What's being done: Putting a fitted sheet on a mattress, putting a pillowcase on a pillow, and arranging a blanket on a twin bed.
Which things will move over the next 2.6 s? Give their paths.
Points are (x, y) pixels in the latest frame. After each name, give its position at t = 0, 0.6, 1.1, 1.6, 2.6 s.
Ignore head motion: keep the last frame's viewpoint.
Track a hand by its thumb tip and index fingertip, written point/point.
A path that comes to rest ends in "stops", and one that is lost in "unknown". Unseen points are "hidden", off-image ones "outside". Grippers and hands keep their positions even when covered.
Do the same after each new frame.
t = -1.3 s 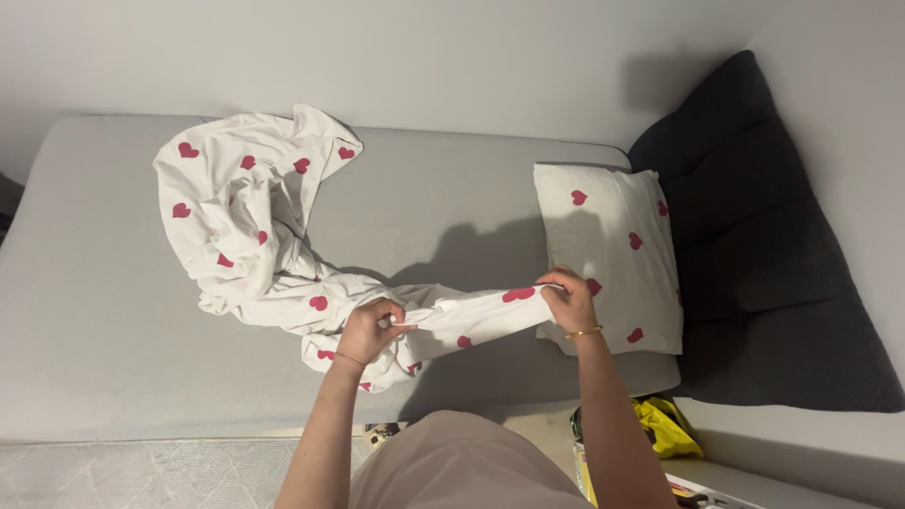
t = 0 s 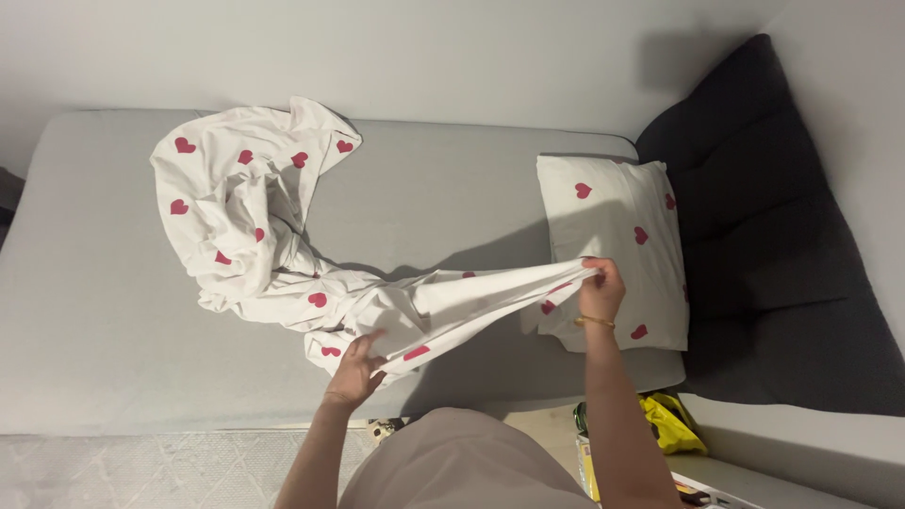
white sheet with red hearts: (311, 276) (306, 285) (303, 274) (259, 260) (219, 400)
left hand: (382, 374)/(386, 363) (263, 305)/(265, 286) (306, 284)/(286, 267) (382, 318)/(365, 290) outside
right hand: (587, 271)/(586, 262) (642, 265)/(648, 263) (638, 261)/(629, 271) (376, 289)/(364, 269) (251, 347)/(239, 336)

